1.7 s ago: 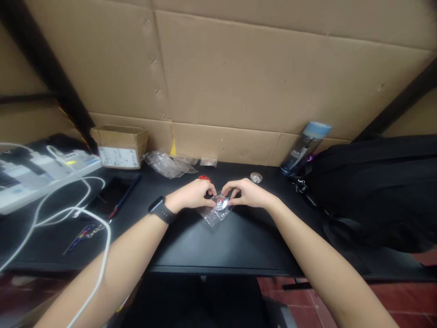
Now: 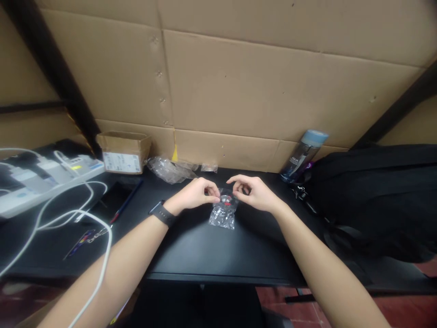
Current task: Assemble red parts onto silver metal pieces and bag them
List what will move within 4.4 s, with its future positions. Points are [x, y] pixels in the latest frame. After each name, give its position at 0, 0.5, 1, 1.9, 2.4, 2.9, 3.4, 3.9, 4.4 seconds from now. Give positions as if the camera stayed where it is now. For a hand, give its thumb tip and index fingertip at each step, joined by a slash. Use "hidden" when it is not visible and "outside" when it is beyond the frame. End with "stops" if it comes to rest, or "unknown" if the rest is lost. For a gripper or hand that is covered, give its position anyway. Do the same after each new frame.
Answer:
clear plastic bag with silver and red parts: [223, 210] [224, 197] [219, 189] [224, 205] [226, 209] [227, 209] [226, 209] [223, 206] [226, 188]
left hand: [220, 201]/[219, 199] [222, 189]/[220, 190] [221, 182]/[218, 183] [217, 200]/[223, 184] [220, 218]/[228, 206] [218, 219]/[223, 215] [224, 215]/[222, 211] [220, 211]/[216, 200] [196, 177]/[193, 177]
right hand: [235, 193]/[227, 185] [240, 183]/[235, 178] [231, 190]/[232, 170] [233, 201]/[228, 193] [234, 202]/[231, 204] [234, 210]/[232, 209] [231, 218]/[234, 210] [229, 218]/[231, 202] [233, 192]/[229, 187]

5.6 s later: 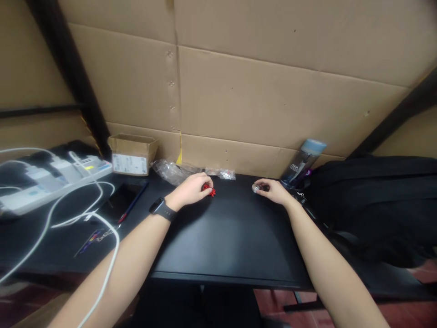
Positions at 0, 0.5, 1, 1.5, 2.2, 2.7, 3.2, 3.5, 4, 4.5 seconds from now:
silver metal disc: [257, 188] [250, 186] [231, 201] [233, 197] [233, 193] [232, 191] [231, 191] [230, 190] [228, 193] [230, 190]
small red part: hidden [204, 194] [213, 195] [224, 196] [231, 191] [228, 193] stops
left hand: [212, 189]/[212, 190] [199, 194]/[200, 191] [206, 197]/[205, 198] [224, 198]/[224, 195] [229, 190]/[231, 190] stops
right hand: [257, 191]/[255, 185] [251, 191]/[249, 185] [235, 207]/[230, 200] [237, 205]/[232, 189] [236, 201]/[234, 184] [235, 201]/[233, 184] [233, 202]/[234, 184] [231, 201]/[233, 184] [231, 201]/[227, 188] [229, 203]/[232, 181]

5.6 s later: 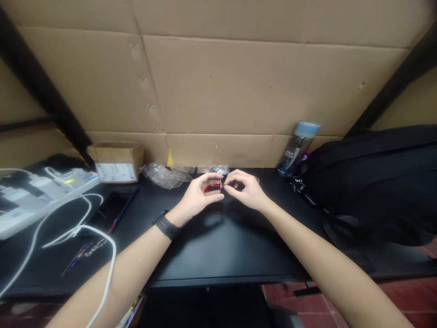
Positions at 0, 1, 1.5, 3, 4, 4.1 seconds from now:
silver metal disc: [221, 186] [220, 188] [231, 191] [235, 188] stops
silver metal disc: hidden hidden hidden [253, 181] [236, 175] [232, 178]
small red part: [220, 187] [226, 187] [234, 187] [239, 184] stops
small red part: hidden hidden hidden [205, 192] [214, 177] [218, 177]
left hand: [225, 196]/[222, 178] [223, 198]/[222, 182] [221, 197]/[221, 176] [205, 192]/[208, 193] [215, 181]/[220, 177] [217, 180]/[222, 175]
right hand: [227, 187]/[225, 187] [233, 186]/[232, 187] [237, 186]/[236, 185] [254, 185]/[250, 175] [239, 183]/[236, 166] [236, 186]/[232, 170]

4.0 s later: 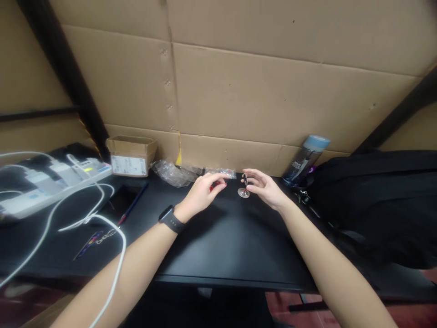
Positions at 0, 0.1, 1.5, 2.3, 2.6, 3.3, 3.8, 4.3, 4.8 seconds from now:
silver metal disc: [244, 180] [241, 182] [233, 188] [229, 189] [228, 189] [230, 187] [228, 185] [232, 190] [230, 186]
small red part: [224, 179] [228, 180] [231, 189] [227, 190] [227, 190] [229, 188] [226, 186] [229, 191] [235, 187]
left hand: [225, 184]/[230, 180] [227, 183]/[232, 179] [231, 192]/[234, 190] [228, 190]/[230, 190] [227, 191]/[231, 191] [228, 189]/[231, 190] [233, 194]/[231, 179] [235, 200]/[235, 182] [235, 198]/[234, 180]
right hand: [247, 188]/[245, 172] [244, 190]/[241, 174] [235, 201]/[233, 182] [230, 201]/[230, 181] [230, 199]/[229, 180] [229, 198]/[233, 175] [234, 195]/[232, 180] [236, 191]/[234, 191] [242, 189]/[241, 190]

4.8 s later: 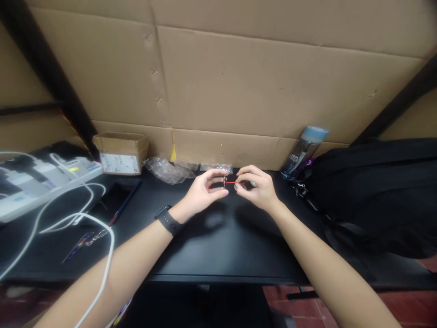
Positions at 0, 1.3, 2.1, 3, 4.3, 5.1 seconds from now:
silver metal disc: [240, 188] [240, 188] [239, 188] [240, 188] [239, 189] [230, 177]
silver metal disc: [225, 182] [230, 197] [228, 197] [228, 197] [230, 198] [226, 179]
small red part: hidden hidden [242, 186] [243, 185] [242, 186] [235, 177]
small red part: [230, 183] [232, 193] hidden [229, 195] hidden [223, 183]
left hand: [230, 194]/[228, 176] [223, 204]/[229, 198] [227, 198]/[234, 199] [199, 176]/[198, 173] [229, 196]/[226, 195] [227, 180]/[226, 181]
right hand: [237, 185]/[236, 186] [234, 191]/[234, 193] [244, 188]/[238, 189] [244, 188]/[238, 188] [244, 187]/[239, 189] [236, 176]/[233, 176]

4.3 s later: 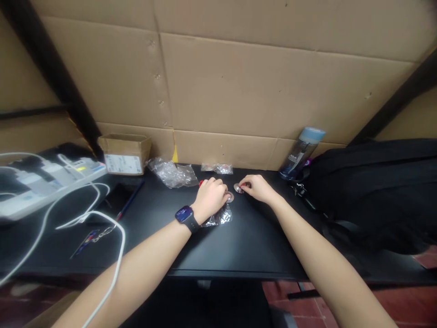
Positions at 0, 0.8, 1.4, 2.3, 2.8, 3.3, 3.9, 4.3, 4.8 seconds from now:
silver metal disc: [238, 188] [230, 176] [225, 178] [232, 186] [226, 196] [225, 200] [223, 207] [220, 208] [220, 203]
silver metal disc: [229, 197] [226, 179] [224, 179] [230, 186] [224, 197] [225, 201] [223, 208] [220, 209] [219, 204]
small red part: [242, 185] [235, 176] [236, 179] [238, 184] [233, 195] [231, 197] hidden hidden hidden
small red part: hidden [223, 182] [225, 185] [228, 188] [221, 201] [222, 205] hidden hidden hidden
left hand: [228, 195]/[226, 194] [227, 179]/[226, 180] [227, 179]/[226, 179] [218, 200]/[222, 198] [215, 207]/[217, 205] [219, 206]/[219, 206] [219, 203]/[220, 204] [219, 202]/[220, 202] [218, 198]/[219, 198]
right hand: [243, 187]/[239, 188] [236, 175]/[232, 175] [230, 182]/[226, 177] [233, 194]/[227, 181] [229, 206]/[222, 190] [228, 210]/[222, 197] [227, 213]/[220, 202] [226, 211]/[219, 199] [228, 203]/[224, 191]

